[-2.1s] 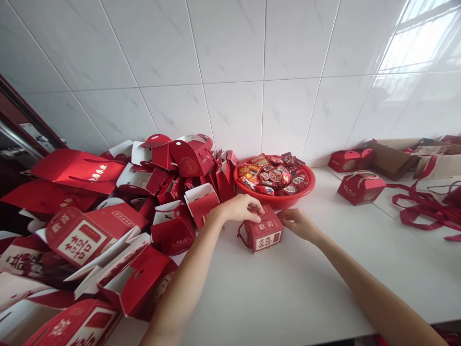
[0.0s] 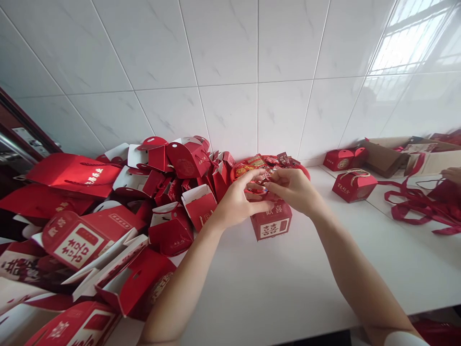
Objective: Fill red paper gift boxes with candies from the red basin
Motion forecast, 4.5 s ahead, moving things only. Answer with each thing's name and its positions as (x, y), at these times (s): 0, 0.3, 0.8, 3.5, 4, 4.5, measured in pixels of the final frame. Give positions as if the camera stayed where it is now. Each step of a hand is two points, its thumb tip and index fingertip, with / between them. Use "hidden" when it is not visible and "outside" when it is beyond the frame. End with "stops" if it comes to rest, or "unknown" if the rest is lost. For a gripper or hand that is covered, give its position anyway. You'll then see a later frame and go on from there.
red gift box with double-happiness label: (271, 218) (277, 215) (276, 219) (350, 178) (333, 169) (334, 169)
closed red gift box with cord handles: (354, 185) (354, 185) (354, 185) (330, 169) (318, 162) (319, 162)
left hand: (274, 204)/(268, 171) (276, 205)/(271, 202) (274, 210)/(265, 210) outside unknown
right hand: (266, 185)/(276, 191) (269, 181)/(278, 187) (273, 193)/(284, 190) (341, 186)/(343, 190) (321, 180)/(323, 181) (313, 178)/(312, 177)

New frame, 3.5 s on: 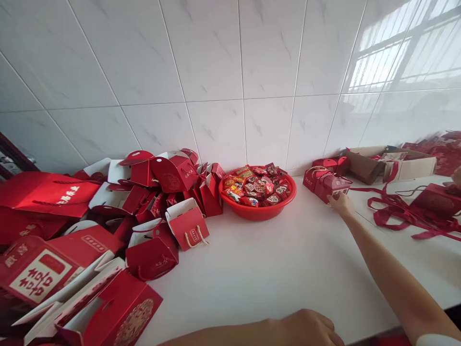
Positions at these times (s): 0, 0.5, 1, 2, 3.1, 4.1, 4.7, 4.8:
red gift box with double-happiness label: (334, 187) (319, 179) stops
red gift box with round gold emblem: (174, 173) (174, 173) (174, 173) (178, 173) (266, 244) (260, 245) (259, 249) (258, 248)
closed red gift box with cord handles: (316, 179) (304, 172) stops
right hand: (328, 195)/(330, 198) (309, 189)/(310, 190) (300, 188)/(299, 187) (267, 228)/(262, 230) (262, 232)/(254, 223) (275, 253)/(260, 214) (274, 257)/(257, 219) (275, 257)/(257, 221)

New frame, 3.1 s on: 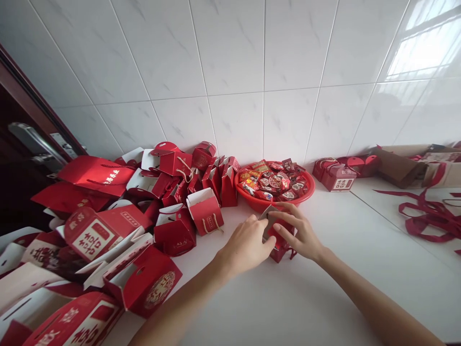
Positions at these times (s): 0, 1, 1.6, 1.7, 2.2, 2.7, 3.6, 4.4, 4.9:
red gift box with round gold emblem: (279, 237) (273, 238) (271, 241) (270, 241) (273, 236) (268, 236) stops
left hand: (271, 235)/(270, 232) (255, 229)/(260, 230) (271, 243)/(266, 227) (271, 243)/(266, 229) (270, 228)/(271, 219) (265, 191)/(269, 190) (266, 190)/(269, 183) (268, 189)/(268, 176) (265, 181)/(264, 173)
right hand: (276, 224)/(268, 215) (288, 247)/(274, 208) (287, 250)/(271, 212) (288, 251)/(270, 214) (293, 236)/(279, 210) (291, 174)/(289, 174) (287, 174)/(288, 175) (285, 182)/(284, 179) (279, 178)/(284, 176)

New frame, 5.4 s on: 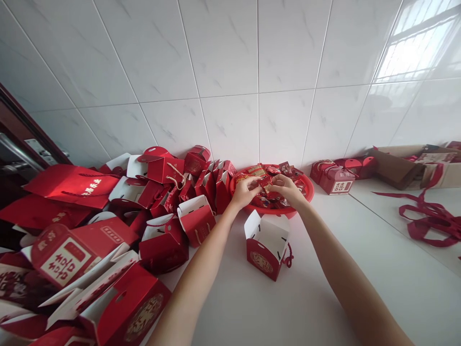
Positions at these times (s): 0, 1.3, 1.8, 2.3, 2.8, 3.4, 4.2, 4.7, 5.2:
handful of wrapped candies: (269, 189) (293, 182) (294, 181) (294, 182) (294, 181) (295, 180) (292, 184) (296, 183) (300, 183)
round cartoon-printed candy packet: hidden hidden hidden hidden hidden hidden (283, 171) (291, 170) (295, 170)
left hand: (262, 187)/(263, 178) (254, 194)/(255, 182) (253, 176)/(253, 170) (274, 187)/(277, 182) (276, 186)/(273, 185) (275, 172)/(272, 178) (262, 191)/(252, 181) (265, 189)/(259, 184) (263, 169)/(267, 161)
right hand: (266, 187)/(272, 184) (293, 173)/(295, 172) (294, 173)/(295, 171) (294, 173)/(294, 172) (294, 172)/(295, 173) (295, 172)/(295, 171) (289, 172)/(292, 172) (300, 172)/(302, 172) (303, 171)/(305, 173)

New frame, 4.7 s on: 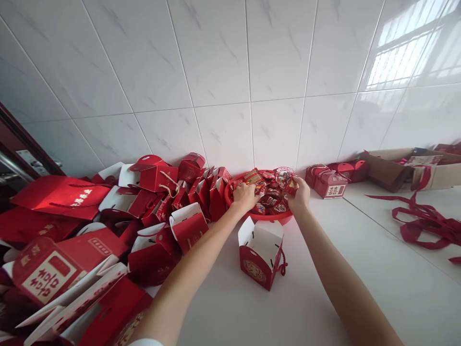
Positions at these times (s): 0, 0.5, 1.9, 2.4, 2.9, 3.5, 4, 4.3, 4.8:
handful of wrapped candies: (290, 188) (293, 189) (292, 186) (272, 199) (276, 208) (278, 208) (280, 215) (274, 219) (283, 214)
round cartoon-printed candy packet: (284, 176) (288, 175) (287, 176) (264, 190) (266, 198) (263, 196) (264, 205) (258, 208) (246, 195)
left hand: (259, 195)/(254, 190) (257, 176)/(261, 167) (266, 176)/(272, 174) (248, 195)/(254, 193) (253, 206)/(256, 198) (258, 228)/(271, 220) (256, 208)/(259, 206) (265, 211)/(267, 202) (250, 199)/(254, 200)
right hand: (293, 178)/(295, 178) (295, 177)/(298, 179) (295, 177)/(297, 178) (275, 186)/(277, 188) (276, 195)/(276, 194) (274, 194)/(275, 195) (277, 204)/(278, 202) (270, 209)/(270, 205) (280, 203)/(275, 201)

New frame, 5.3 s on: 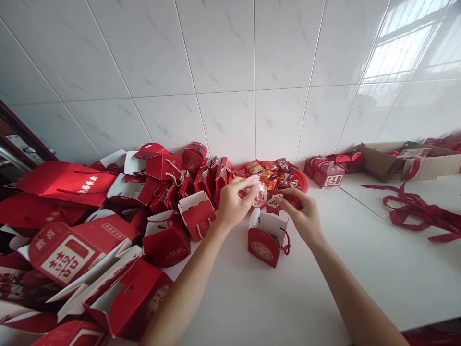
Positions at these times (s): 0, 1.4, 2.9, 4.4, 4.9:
round cartoon-printed candy packet: (257, 191) (264, 189) (257, 194) (277, 198) (281, 199)
left hand: (258, 187)/(261, 189) (270, 194)/(272, 198) (257, 193)/(261, 190) (279, 208)/(279, 206) (279, 208)/(277, 210)
right hand: (275, 197)/(276, 198) (275, 197)/(275, 197) (277, 199)/(276, 197) (286, 194)/(285, 197) (289, 192)/(291, 200)

